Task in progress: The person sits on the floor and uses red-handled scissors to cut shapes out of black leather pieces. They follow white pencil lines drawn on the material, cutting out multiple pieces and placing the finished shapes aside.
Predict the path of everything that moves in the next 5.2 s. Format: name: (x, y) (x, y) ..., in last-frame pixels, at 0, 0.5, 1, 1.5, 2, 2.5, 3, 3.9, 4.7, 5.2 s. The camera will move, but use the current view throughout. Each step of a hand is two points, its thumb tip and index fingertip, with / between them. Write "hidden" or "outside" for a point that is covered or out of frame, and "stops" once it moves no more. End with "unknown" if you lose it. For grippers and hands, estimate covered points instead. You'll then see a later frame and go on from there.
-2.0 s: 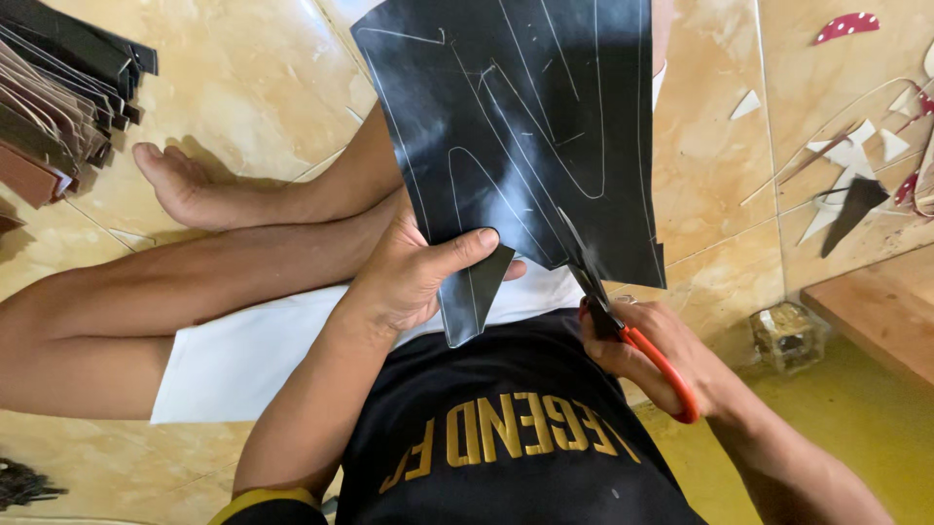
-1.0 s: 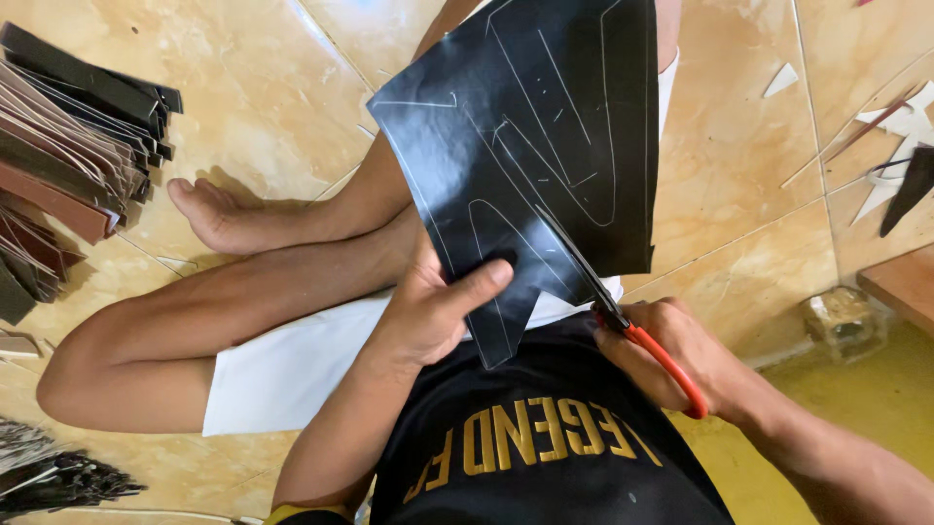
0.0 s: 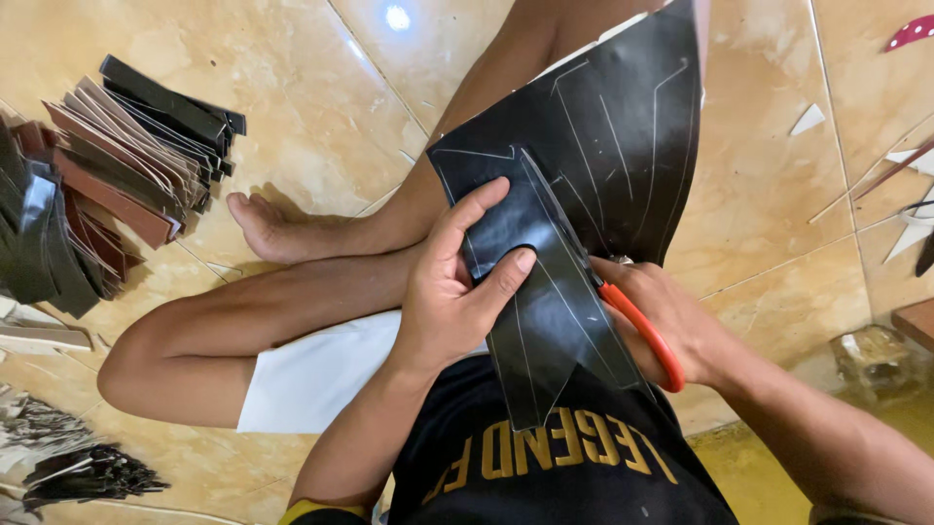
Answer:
red-handled scissors: (595, 280) (602, 285) (644, 263) (629, 271) (619, 227) (552, 278) (510, 285) (522, 265) (516, 244) (510, 228)
black leather pattern piece: (540, 241) (534, 253) (513, 271) (501, 303) (445, 288) (253, 189) (260, 198) (264, 221) (330, 264) (362, 302)
black leather sheet with white outlines: hidden hidden hidden hidden (518, 181) (438, 251) stops
left hand: (526, 258)/(504, 186) (523, 255)/(516, 198) (507, 273)/(510, 208) (503, 307)/(511, 243) (420, 261)/(383, 198) (344, 249)/(332, 207) (382, 300)/(361, 244) (358, 292)/(335, 256) (360, 294)/(354, 293) (359, 325)/(349, 245)
right hand: (592, 308)/(588, 284) (587, 313)/(594, 286) (632, 308)/(642, 302) (599, 314)/(607, 265) (603, 256)/(642, 273) (536, 306)/(543, 297) (472, 312)/(487, 278) (491, 292)/(490, 273) (466, 281)/(488, 245) (461, 272)/(484, 240)

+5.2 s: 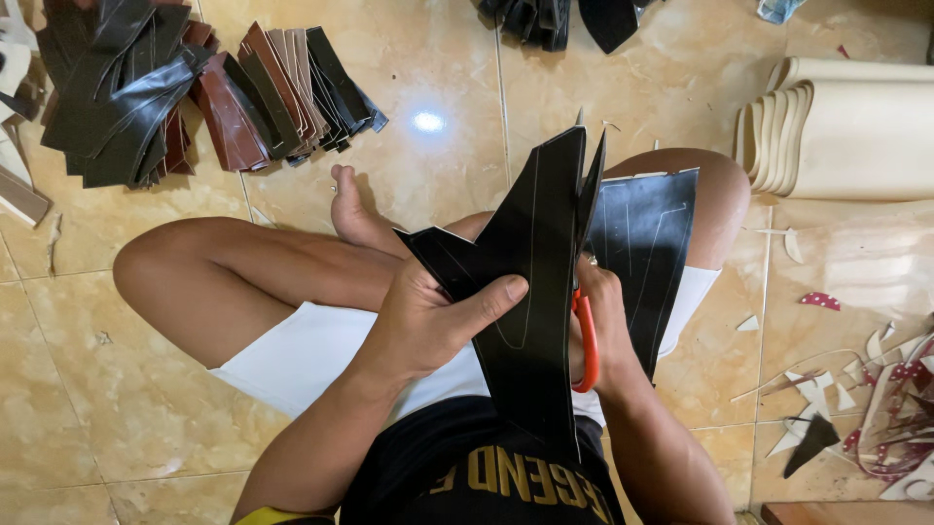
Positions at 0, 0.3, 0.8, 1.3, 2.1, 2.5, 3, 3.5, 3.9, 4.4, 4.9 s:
red-handled scissors: (581, 284) (572, 291) (636, 255) (545, 334) (539, 325) (549, 308) (551, 295) (555, 297) (544, 309) (554, 365) (568, 373)
black leather pattern piece: (525, 270) (499, 276) (577, 160) (485, 124) (486, 141) (501, 157) (503, 180) (496, 218) (512, 248) (487, 342) (533, 301)
left hand: (523, 283)/(533, 229) (489, 298)/(502, 249) (478, 297)/(424, 200) (489, 232)/(470, 141) (476, 225)/(458, 126) (503, 257)/(493, 152) (506, 255)/(488, 161) (493, 231)/(488, 167) (444, 239)/(403, 163) (476, 327)/(521, 238) (511, 316)/(510, 221)
right hand: (532, 300)/(546, 288) (541, 291)/(534, 299) (558, 273)/(538, 257) (514, 336)/(523, 331) (511, 327)/(522, 345) (517, 321)/(532, 323) (512, 327)/(528, 311) (513, 332)/(520, 320) (539, 348)/(526, 345) (567, 400)/(555, 406) (560, 413)/(538, 390)

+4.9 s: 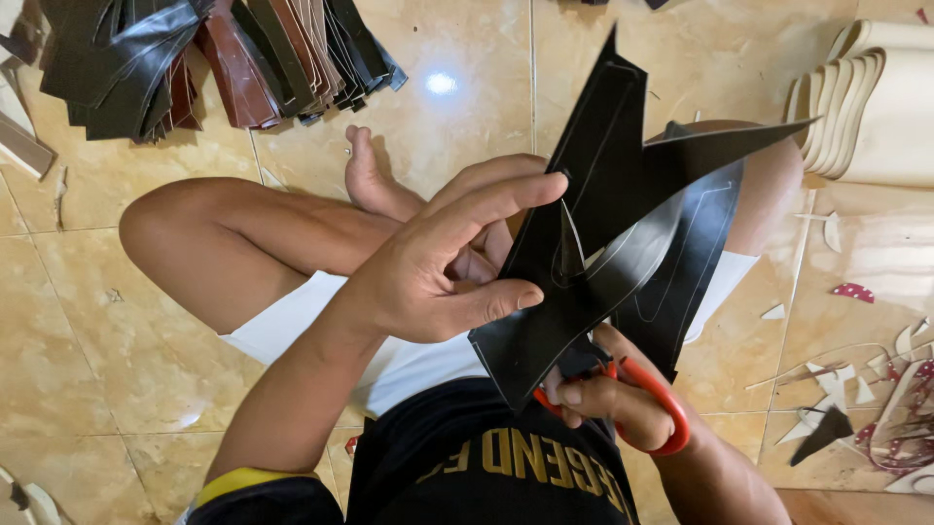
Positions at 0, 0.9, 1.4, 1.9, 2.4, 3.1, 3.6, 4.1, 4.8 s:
red-handled scissors: (587, 357) (577, 262) (561, 261) (580, 288) (604, 324) (617, 266) (559, 317) (562, 322) (593, 327)
black leather pattern piece: (562, 284) (556, 306) (548, 328) (512, 350) (482, 350) (436, 166) (477, 161) (480, 168) (491, 188)
left hand: (536, 299)/(544, 194) (549, 252)/(536, 160) (537, 245)/(526, 157) (506, 285)/(530, 212) (473, 321)/(523, 269) (450, 206)/(440, 173) (477, 208)/(484, 186) (478, 210)/(487, 191) (477, 231)/(483, 225)
right hand: (576, 398)/(553, 373) (540, 294)/(531, 264) (536, 290)/(531, 264) (549, 317)/(551, 299) (577, 330)/(580, 326) (564, 277)/(555, 260) (525, 322)/(544, 338) (530, 322)/(551, 352) (567, 343)/(596, 358)

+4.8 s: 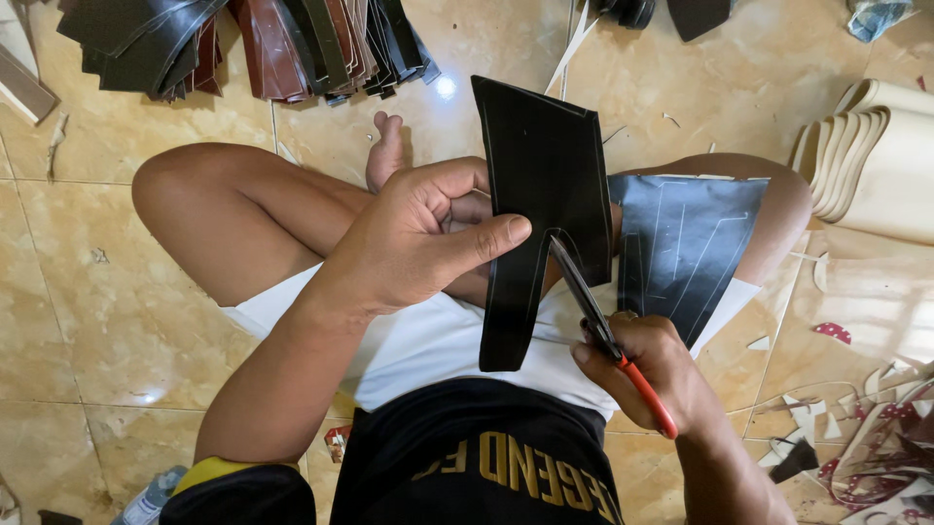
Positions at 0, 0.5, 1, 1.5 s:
red-handled scissors: (607, 338) (589, 333) (607, 318) (765, 338)
black leather pattern piece: (540, 190) (505, 183) hidden hidden
left hand: (522, 231)/(524, 225) (488, 221)/(502, 208) unknown
right hand: (580, 352)/(607, 369) (566, 341)/(594, 361) (579, 320)/(587, 320) (733, 326)/(750, 330)

